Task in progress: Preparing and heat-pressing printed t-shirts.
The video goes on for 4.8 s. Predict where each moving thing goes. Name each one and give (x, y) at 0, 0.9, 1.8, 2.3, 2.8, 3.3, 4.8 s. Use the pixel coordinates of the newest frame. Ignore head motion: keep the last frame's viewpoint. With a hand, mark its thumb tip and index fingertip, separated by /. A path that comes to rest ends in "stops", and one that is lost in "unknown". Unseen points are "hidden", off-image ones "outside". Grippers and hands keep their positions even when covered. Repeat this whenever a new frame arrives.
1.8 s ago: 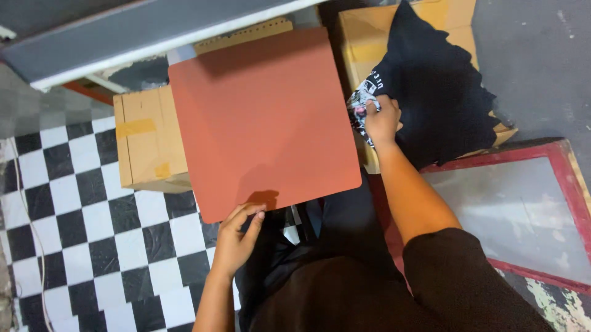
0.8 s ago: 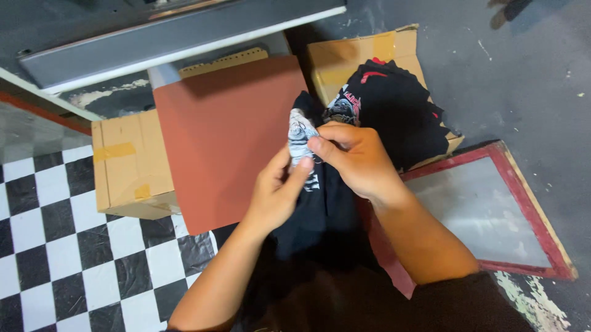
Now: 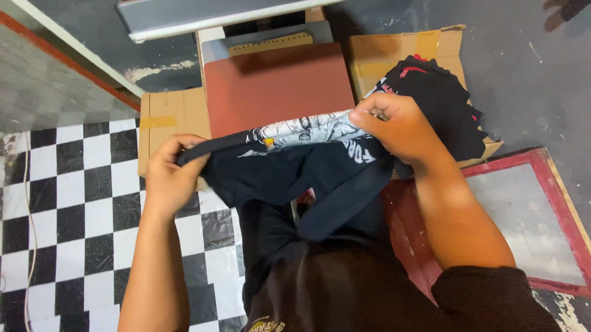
black t-shirt with white print: (295, 164) (296, 121) outside outside outside outside outside
left hand: (212, 154)/(209, 145) (189, 112)/(196, 99) outside outside (176, 9)/outside outside outside
right hand: (354, 117)/(353, 121) (363, 86)/(361, 91) outside outside outside outside outside

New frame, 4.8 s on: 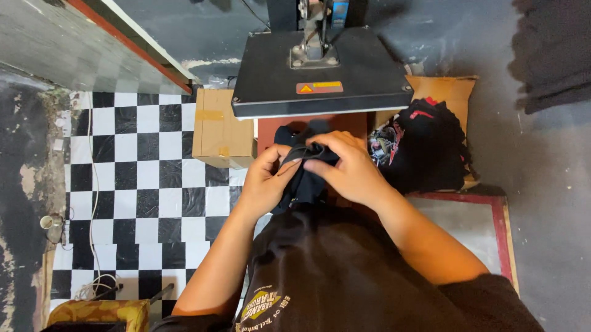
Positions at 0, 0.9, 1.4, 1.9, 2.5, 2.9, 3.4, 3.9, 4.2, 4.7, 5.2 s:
black t-shirt with white print: (301, 168) (307, 166) (308, 161) (311, 168) (318, 168) (318, 171) (304, 163) (300, 177) (303, 173) (309, 165) (308, 169)
left hand: (298, 162)/(296, 159) (315, 174)/(315, 138) (282, 157)/(287, 157) (306, 170)/(296, 148) (296, 160)/(298, 162) (293, 168)/(299, 155) (270, 147)/(273, 134) (292, 163)/(297, 148) (301, 160)/(300, 139) (279, 144)/(284, 150) (294, 150)/(297, 155)
right hand: (310, 166)/(313, 145) (319, 157)/(318, 139) (344, 149)/(345, 149) (326, 149)/(326, 150) (344, 155)/(345, 154) (342, 162)/(342, 149) (321, 196)/(315, 186) (315, 161)/(315, 129) (318, 151)/(317, 148) (348, 151)/(344, 149) (329, 166)/(332, 162)

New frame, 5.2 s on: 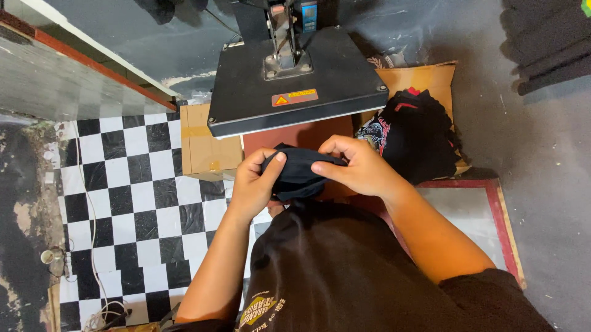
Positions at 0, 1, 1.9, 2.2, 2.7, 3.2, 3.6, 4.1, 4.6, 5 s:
left hand: (281, 157)/(285, 161) (274, 156)/(282, 161) (283, 162)/(291, 164) (274, 157)/(279, 162) (287, 174)/(288, 173) (283, 168)/(286, 168) (299, 186)/(299, 182) (291, 170)/(293, 170) (285, 171)/(287, 171) (297, 169)/(299, 168)
right hand: (317, 169)/(320, 164) (334, 162)/(328, 161) (303, 168)/(302, 153) (318, 158)/(312, 156) (322, 164)/(319, 167) (329, 169)/(330, 165) (314, 191)/(318, 182) (323, 177)/(325, 154) (329, 157)/(334, 151) (313, 181)/(309, 151)

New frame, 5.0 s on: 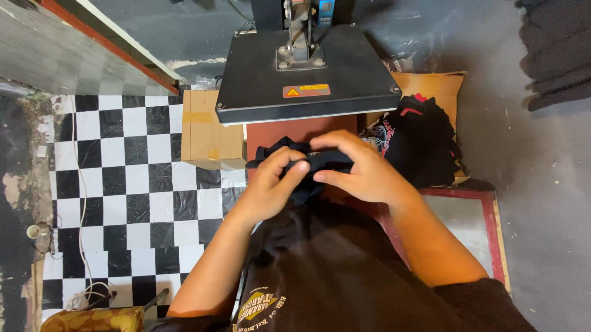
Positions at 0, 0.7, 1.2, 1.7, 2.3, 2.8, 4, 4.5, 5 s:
left hand: (302, 163)/(304, 162) (286, 159)/(288, 160) (294, 158)/(294, 149) (284, 153)/(292, 152) (295, 152)/(292, 148) (285, 147)/(292, 154) (275, 156)/(267, 154) (294, 159)/(289, 152) (271, 155)/(262, 144)
right hand: (317, 176)/(316, 146) (323, 156)/(322, 151) (314, 155)/(316, 152) (331, 147)/(333, 146) (312, 153)/(312, 154) (324, 146)/(325, 149) (324, 154)/(325, 149) (313, 155)/(316, 148) (324, 132)/(325, 125)

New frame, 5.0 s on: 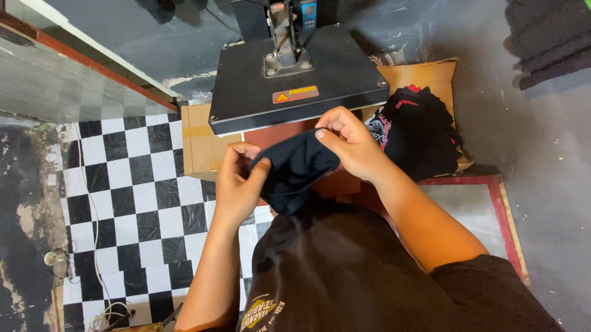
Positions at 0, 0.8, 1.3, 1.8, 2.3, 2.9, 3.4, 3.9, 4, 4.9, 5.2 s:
black t-shirt with white print: (294, 171) (284, 169) (296, 172) (288, 160) (303, 165) (297, 169) (285, 163) (294, 166) (295, 169) (307, 173) (305, 174)
left hand: (267, 161)/(258, 150) (247, 145)/(250, 145) (287, 153)/(283, 153) (249, 142)/(246, 145) (295, 157)/(285, 132) (275, 151)/(278, 156) (264, 149)/(269, 155) (265, 153)/(269, 158) (258, 153)/(261, 159) (294, 161)/(293, 159) (283, 157)/(286, 161)
right hand: (319, 135)/(320, 128) (313, 146)/(310, 141) (301, 145)/(298, 136) (320, 139)/(315, 132) (312, 145)/(310, 146) (318, 146)/(316, 138) (308, 161)/(307, 139) (318, 140)/(317, 137) (318, 145)/(317, 140) (314, 160)/(314, 159) (311, 161)/(311, 155)

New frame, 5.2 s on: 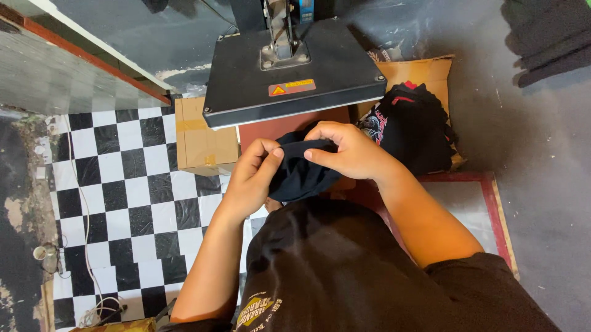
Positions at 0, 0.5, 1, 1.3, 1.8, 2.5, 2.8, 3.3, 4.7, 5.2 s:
black t-shirt with white print: (301, 170) (299, 165) (313, 169) (303, 164) (308, 166) (334, 171) (384, 163) (493, 184) outside outside
left hand: (279, 153)/(282, 157) (264, 146)/(266, 148) (301, 153)/(302, 152) (284, 144)/(290, 151) (279, 149)/(277, 155) (320, 146)/(321, 147) (398, 125)/(401, 130) (517, 139)/(500, 153) outside outside
right hand: (307, 156)/(307, 151) (325, 142)/(322, 138) (325, 147)/(325, 145) (332, 144)/(330, 134) (331, 140)/(325, 137) (358, 151)/(361, 136) (431, 158)/(430, 151) (517, 186)/(538, 173) outside outside

